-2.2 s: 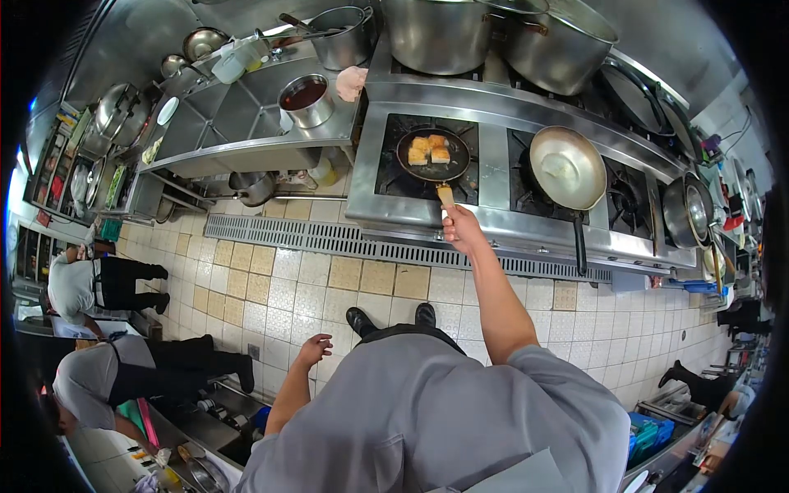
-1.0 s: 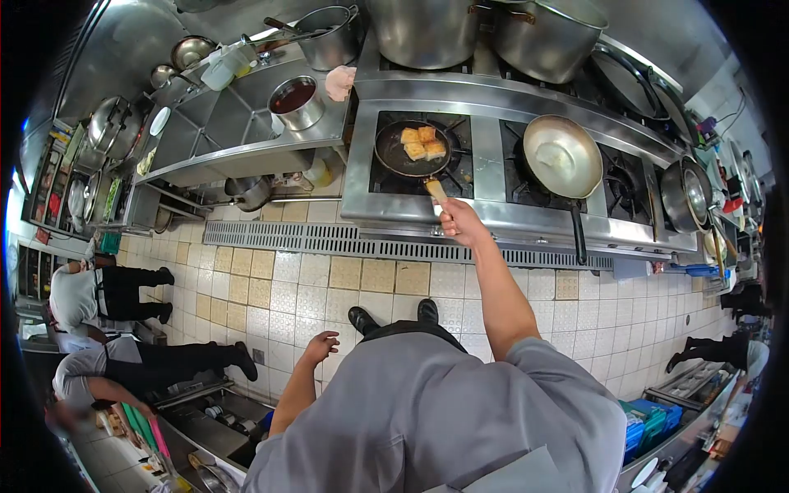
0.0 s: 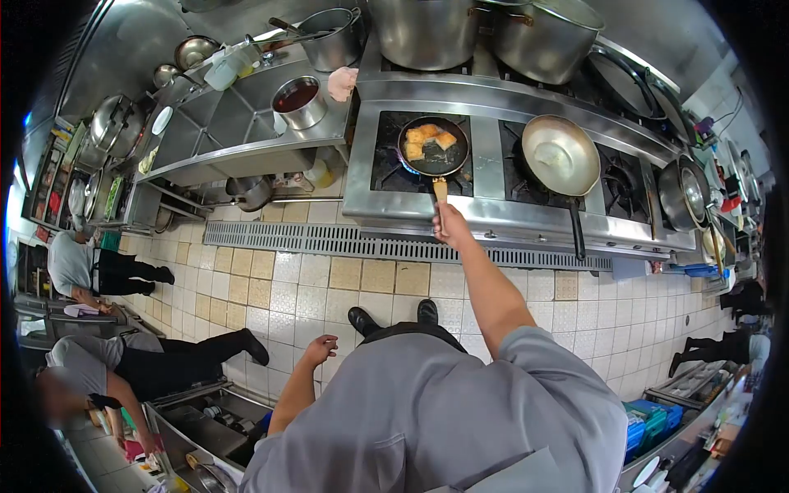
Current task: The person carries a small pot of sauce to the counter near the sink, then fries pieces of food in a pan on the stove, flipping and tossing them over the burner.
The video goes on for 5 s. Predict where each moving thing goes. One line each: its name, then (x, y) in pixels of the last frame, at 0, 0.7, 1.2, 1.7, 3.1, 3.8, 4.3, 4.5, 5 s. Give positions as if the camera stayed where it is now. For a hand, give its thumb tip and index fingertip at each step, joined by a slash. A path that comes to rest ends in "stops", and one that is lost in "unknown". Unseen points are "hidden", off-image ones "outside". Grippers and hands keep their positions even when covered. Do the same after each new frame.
small black frying pan with wooden handle: (433, 147) (433, 147) (406, 145) (413, 156) (422, 147) stops
bunch of golden square food pieces: (428, 141) (430, 142) (407, 139) (421, 150) (426, 141) stops
left hand: (335, 344)/(338, 341) (346, 346)/(348, 350) (338, 346)/(340, 346) (339, 332)/(342, 334) (340, 342)/(343, 344) (351, 371)/(353, 372) (368, 401)/(370, 401) (367, 398)/(368, 398) (421, 377)/(420, 377)
right hand: (442, 200)/(437, 209) (436, 201)/(427, 206) (439, 198)/(423, 205) (433, 212)/(426, 222) (424, 203)/(417, 211) (479, 369)/(484, 373) (469, 383)/(471, 384) (450, 385)/(450, 384) (531, 371)/(529, 370)

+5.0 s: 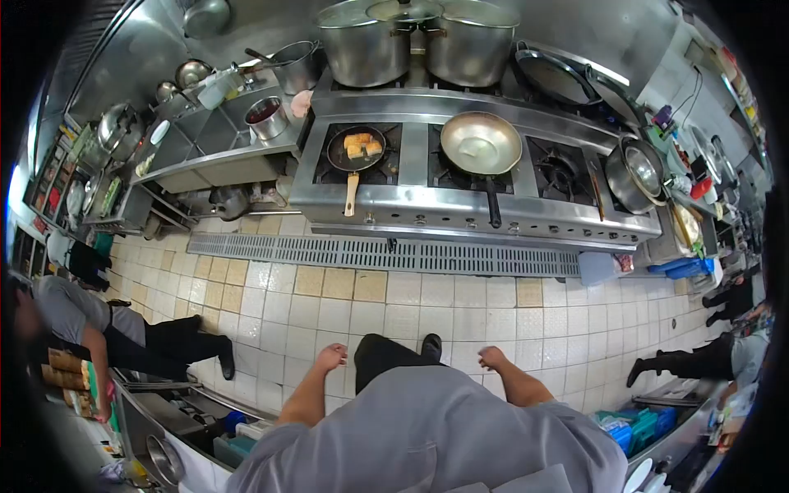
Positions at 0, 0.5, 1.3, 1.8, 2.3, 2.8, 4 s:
small black frying pan with wooden handle: (356, 149) (356, 149) (356, 149) (356, 149) (356, 149) (356, 149) (337, 147)
bunch of golden square food pieces: (361, 145) (361, 145) (361, 145) (361, 145) (361, 145) (361, 145) (339, 145)
left hand: (346, 348)/(347, 350) (391, 339)/(389, 341) (384, 339)/(383, 342) (379, 342)/(375, 345) (364, 356)/(352, 357) (323, 358)/(327, 358) (264, 291)/(267, 293)
right hand: (474, 360)/(473, 361) (468, 363)/(467, 363) (489, 353)/(485, 353) (483, 353)/(483, 350) (463, 355)/(472, 336) (401, 289)/(403, 295) (338, 181)/(335, 187)

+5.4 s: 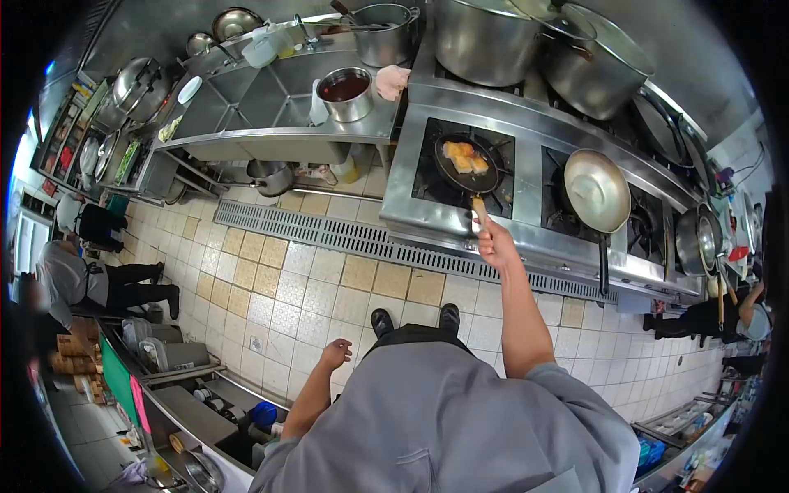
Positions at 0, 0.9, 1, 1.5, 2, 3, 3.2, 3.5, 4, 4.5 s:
left hand: (346, 345)/(350, 346) (352, 334)/(354, 337) (352, 337)/(354, 340) (352, 333)/(355, 334) (353, 332)/(356, 333) (306, 344)/(310, 346) (314, 349)/(318, 351) (301, 358)/(304, 358) (299, 377)/(300, 377) (315, 330)/(315, 329)
right hand: (487, 217)/(477, 221) (490, 257)/(473, 266) (482, 284)/(473, 295) (474, 317)/(471, 320) (480, 298)/(476, 303) (450, 218)/(443, 224) (459, 227)/(444, 229) (463, 255)/(463, 252) (466, 244)/(471, 240) (464, 243)/(471, 245)

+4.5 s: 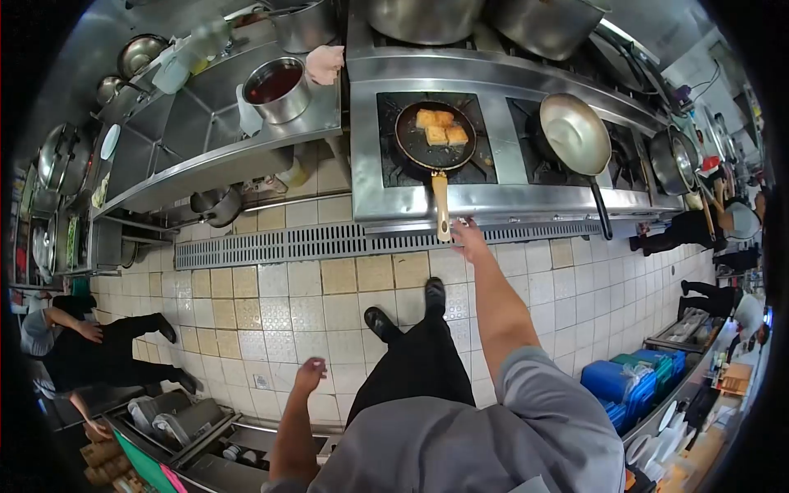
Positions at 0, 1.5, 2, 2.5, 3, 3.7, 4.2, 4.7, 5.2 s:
small black frying pan with wooden handle: (435, 137) (442, 82) (443, 156) (446, 140) (446, 135) (481, 37) (458, 143) (447, 136) (450, 132)
bunch of golden square food pieces: (440, 127) (434, 81) (440, 156) (437, 132) (439, 131) outside (456, 135) (442, 131) (439, 125)
left hand: (324, 364)/(323, 362) (321, 380)/(323, 379) (323, 384)/(323, 382) (373, 363)/(373, 364) (395, 397)/(393, 393) (356, 395)/(358, 394) (361, 409)/(364, 409) (382, 377)/(383, 376) (387, 374)/(388, 373)
right hand: (456, 222)/(461, 221) (489, 155)/(472, 162) (475, 220)/(465, 231) (476, 209)/(467, 215) (477, 199)/(469, 206) (540, 128)/(529, 135) (491, 204)/(482, 210) (494, 199)/(488, 211) (503, 195)/(498, 204)

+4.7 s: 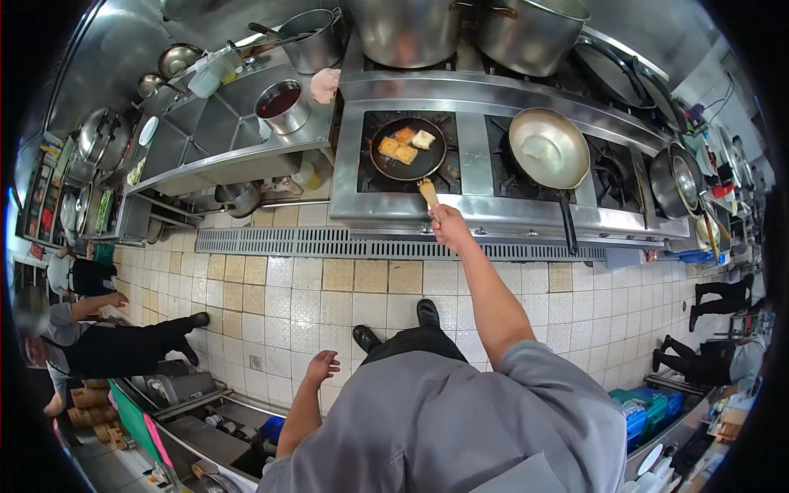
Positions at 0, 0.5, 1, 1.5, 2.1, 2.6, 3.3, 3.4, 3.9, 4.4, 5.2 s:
left hand: (333, 353)/(336, 355) (338, 352)/(341, 353) (333, 360)/(336, 361) (318, 357)/(322, 358) (254, 322)/(260, 326) (244, 296)/(244, 287) (49, 274)/(50, 265) (47, 288)/(48, 280) (44, 314)/(43, 307) (43, 319)/(42, 313) (39, 319)/(39, 314)
right hand: (435, 204)/(431, 215) (442, 201)/(440, 209) (434, 209)/(426, 217) (422, 204)/(413, 213) (380, 338)/(380, 336) (320, 257)/(320, 260) (345, 321)/(348, 321) (341, 341)/(343, 342) (321, 316)/(324, 317) (326, 337)/(328, 340) (319, 325)/(324, 327)

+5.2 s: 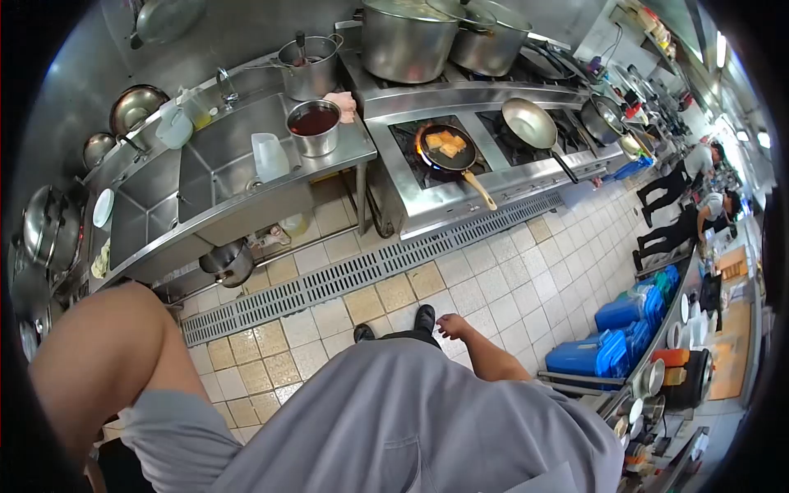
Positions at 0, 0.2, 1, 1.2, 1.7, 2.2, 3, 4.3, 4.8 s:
small black frying pan with wooden handle: (446, 148) (446, 148) (446, 148) (446, 148) (463, 145) (466, 142) (491, 135) stops
bunch of golden square food pieces: (445, 143) (445, 143) (445, 143) (445, 143) (463, 142) (468, 136) (493, 131) stops
right hand: (436, 322)/(436, 325) (436, 325)/(437, 328) (472, 280)/(466, 281) (503, 210)/(495, 213) (485, 182)/(484, 189) (480, 188)/(474, 196) (502, 261)/(504, 267) (504, 258)/(503, 262) (498, 249)/(497, 254)

